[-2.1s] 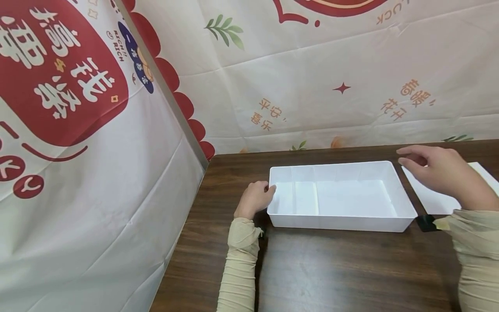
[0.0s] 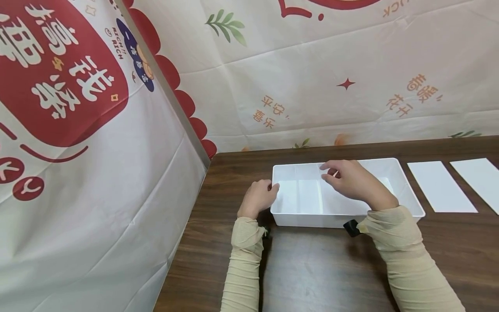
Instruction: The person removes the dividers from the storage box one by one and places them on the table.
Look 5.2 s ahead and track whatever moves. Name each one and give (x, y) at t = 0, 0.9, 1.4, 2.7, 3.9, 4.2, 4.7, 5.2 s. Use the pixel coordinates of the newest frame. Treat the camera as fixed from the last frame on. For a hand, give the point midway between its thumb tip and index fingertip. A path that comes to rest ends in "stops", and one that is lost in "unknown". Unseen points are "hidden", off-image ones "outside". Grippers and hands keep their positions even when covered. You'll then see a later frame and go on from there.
right hand: (329, 174) (323, 183) (322, 185) stops

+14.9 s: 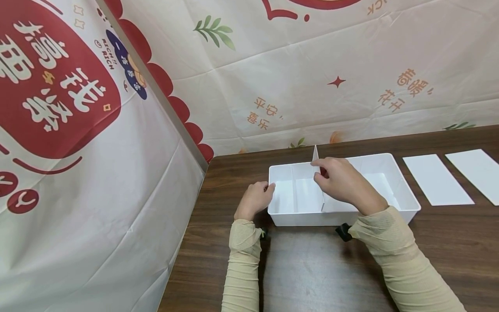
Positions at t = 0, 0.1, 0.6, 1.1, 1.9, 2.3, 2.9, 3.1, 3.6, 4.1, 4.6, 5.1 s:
white plastic divider: (320, 177) (319, 177) (318, 177) (320, 176) (325, 172) (326, 172) (327, 171) (328, 170) (335, 170) (358, 171) (394, 172) (428, 172)
right hand: (322, 169) (322, 169) (321, 168) (323, 167) (331, 161) (333, 161) (333, 159) (335, 158) (344, 158) (369, 159) (408, 159) (442, 157)

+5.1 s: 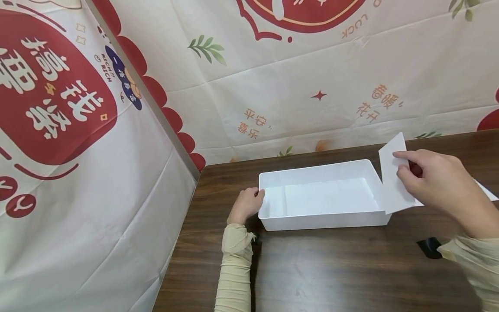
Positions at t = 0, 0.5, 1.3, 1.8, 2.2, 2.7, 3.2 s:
white plastic divider: (398, 174) (410, 179) (425, 198) (430, 213) (428, 219) (430, 226) (437, 228)
right hand: (409, 161) (423, 166) (432, 185) (434, 200) (432, 207) (435, 214) (442, 217)

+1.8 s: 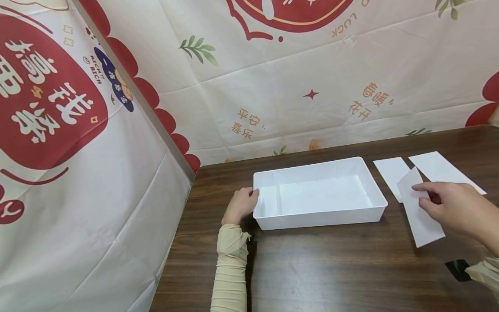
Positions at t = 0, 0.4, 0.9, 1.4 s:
white plastic divider: (420, 208) (418, 214) (421, 221) (427, 223)
right hand: (424, 196) (422, 203) (425, 209) (432, 212)

